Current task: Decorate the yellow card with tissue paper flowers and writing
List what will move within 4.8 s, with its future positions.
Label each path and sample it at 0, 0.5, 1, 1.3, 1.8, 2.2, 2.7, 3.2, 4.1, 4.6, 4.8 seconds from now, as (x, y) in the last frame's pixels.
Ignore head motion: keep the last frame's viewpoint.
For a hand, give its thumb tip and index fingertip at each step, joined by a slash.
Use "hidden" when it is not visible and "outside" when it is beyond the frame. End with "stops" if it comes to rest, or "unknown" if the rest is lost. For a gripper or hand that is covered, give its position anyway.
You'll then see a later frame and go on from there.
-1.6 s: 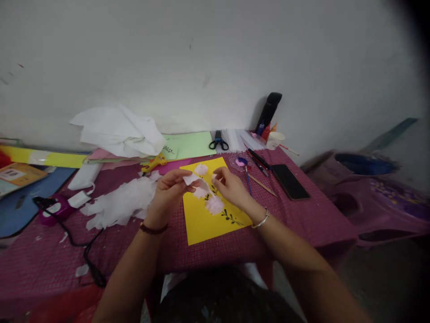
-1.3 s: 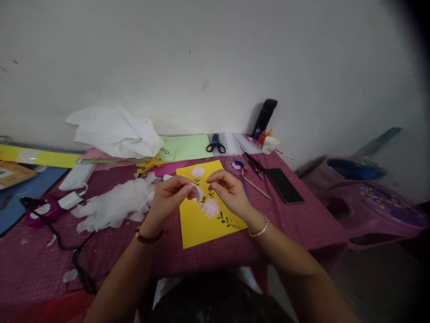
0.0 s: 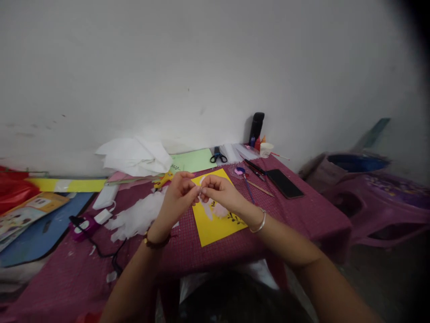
white tissue paper piece: (204, 202) (192, 226) (192, 233) (194, 234) (205, 222) (212, 196) (213, 184) (214, 185) (215, 185) (216, 179) (216, 179)
left hand: (201, 187)/(195, 181) (190, 203)/(190, 205) (189, 211)/(191, 213) (193, 211)/(192, 214) (203, 199)/(201, 200) (206, 176)/(204, 179) (210, 168)/(209, 169) (209, 170)/(210, 170) (212, 169)/(210, 171) (212, 167)/(212, 168) (212, 168)/(213, 167)
right hand: (199, 191)/(204, 190) (189, 202)/(193, 202) (192, 210)/(195, 212) (195, 212)/(197, 213) (201, 198)/(205, 198) (205, 176)/(208, 176) (209, 167)/(212, 167) (209, 168)/(212, 168) (212, 169)/(214, 169) (212, 166)/(214, 166) (212, 165)/(214, 165)

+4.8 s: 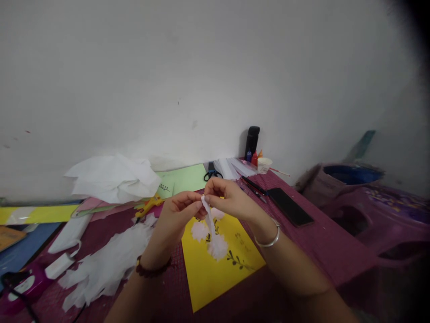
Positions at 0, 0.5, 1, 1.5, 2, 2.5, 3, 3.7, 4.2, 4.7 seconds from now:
white tissue paper piece: (210, 219) (210, 221) (211, 221) (207, 230) (206, 228) (207, 230) (200, 229) (204, 212) (202, 206) (203, 215)
left hand: (205, 203)/(206, 202) (204, 200)/(204, 202) (202, 201)/(205, 206) (201, 207)/(200, 211) (202, 206)/(201, 211) (205, 205)/(203, 210) (198, 204)/(197, 208) (196, 200)/(199, 203) (199, 203)/(201, 208) (197, 200)/(198, 202)
right hand: (205, 198)/(208, 198) (205, 198)/(207, 199) (206, 200)/(208, 201) (206, 207)/(206, 207) (206, 206)/(206, 205) (207, 207)/(208, 205) (201, 203)/(204, 204) (202, 201)/(202, 203) (204, 201)/(205, 205) (203, 195)/(206, 196)

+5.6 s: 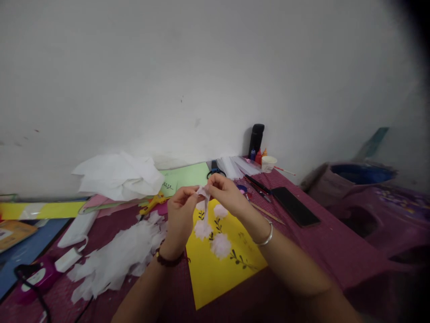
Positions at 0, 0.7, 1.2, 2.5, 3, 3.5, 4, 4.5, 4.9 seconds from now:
white tissue paper piece: (204, 196) (205, 200) (204, 197) (212, 215) (212, 209) (211, 205) (206, 202) (204, 191) (205, 189)
left hand: (200, 194)/(198, 197) (199, 190)/(194, 198) (202, 191)/(196, 202) (209, 198)/(208, 206) (206, 198)/(206, 204) (204, 193)/(203, 198) (208, 191)/(204, 204) (201, 190)/(201, 197) (200, 188)/(199, 196)
right hand: (204, 187)/(210, 189) (204, 187)/(211, 188) (202, 189)/(206, 190) (205, 202)/(211, 201) (207, 199)/(214, 197) (209, 201)/(208, 194) (205, 196)/(208, 194) (205, 190)/(211, 188) (206, 186)/(213, 185)

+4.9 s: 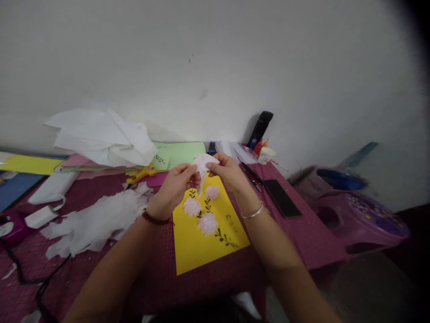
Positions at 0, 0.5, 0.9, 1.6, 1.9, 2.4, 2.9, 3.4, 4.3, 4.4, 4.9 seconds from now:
white tissue paper piece: (204, 167) (203, 166) (202, 166) (206, 169) (205, 167) (199, 174) (195, 164) (200, 210) (179, 281) (175, 275) (180, 287)
left hand: (199, 166)/(196, 174) (205, 172)/(202, 173) (202, 171)/(201, 172) (198, 170)/(195, 172) (199, 171)/(196, 171) (190, 175)/(190, 176) (189, 176)/(193, 178) (188, 226)/(196, 236) (173, 312)/(177, 317) (171, 318)/outside outside
right hand: (206, 164)/(212, 165) (203, 167)/(208, 166) (203, 167)/(209, 167) (217, 154)/(223, 157) (209, 159)/(214, 161) (209, 159)/(212, 156) (193, 176)/(200, 178) (217, 232)/(220, 232) (184, 312)/(190, 308) (181, 319)/(186, 313) outside

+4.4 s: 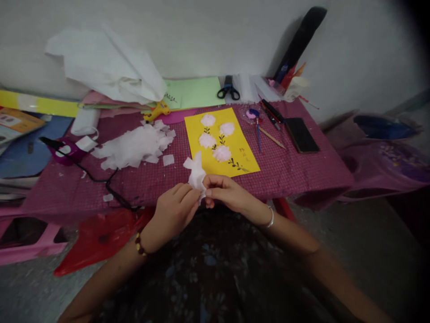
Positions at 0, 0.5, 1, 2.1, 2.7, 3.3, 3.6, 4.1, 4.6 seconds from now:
white tissue paper piece: (197, 175) (201, 183) (204, 182) (199, 188) (190, 185) (202, 166) (203, 182) (214, 201) (212, 202)
thin wooden stick: (271, 137) (271, 137) (271, 137) (269, 133) (302, 133) (274, 157) (259, 168) (268, 171) (270, 173)
left hand: (196, 199)/(198, 201) (206, 213)/(209, 205) (204, 209)/(201, 213) (196, 203)/(190, 201) (185, 195)/(183, 184) (201, 177)/(208, 174) (197, 177)/(201, 176) (210, 179)/(213, 180) (213, 179)/(215, 181)
right hand: (204, 194)/(206, 194) (205, 202)/(209, 201) (206, 204)/(208, 206) (275, 134)/(276, 137) (285, 142)/(290, 146) (242, 164)/(238, 164) (229, 172)/(225, 170) (238, 175)/(232, 174) (238, 173)/(233, 173)

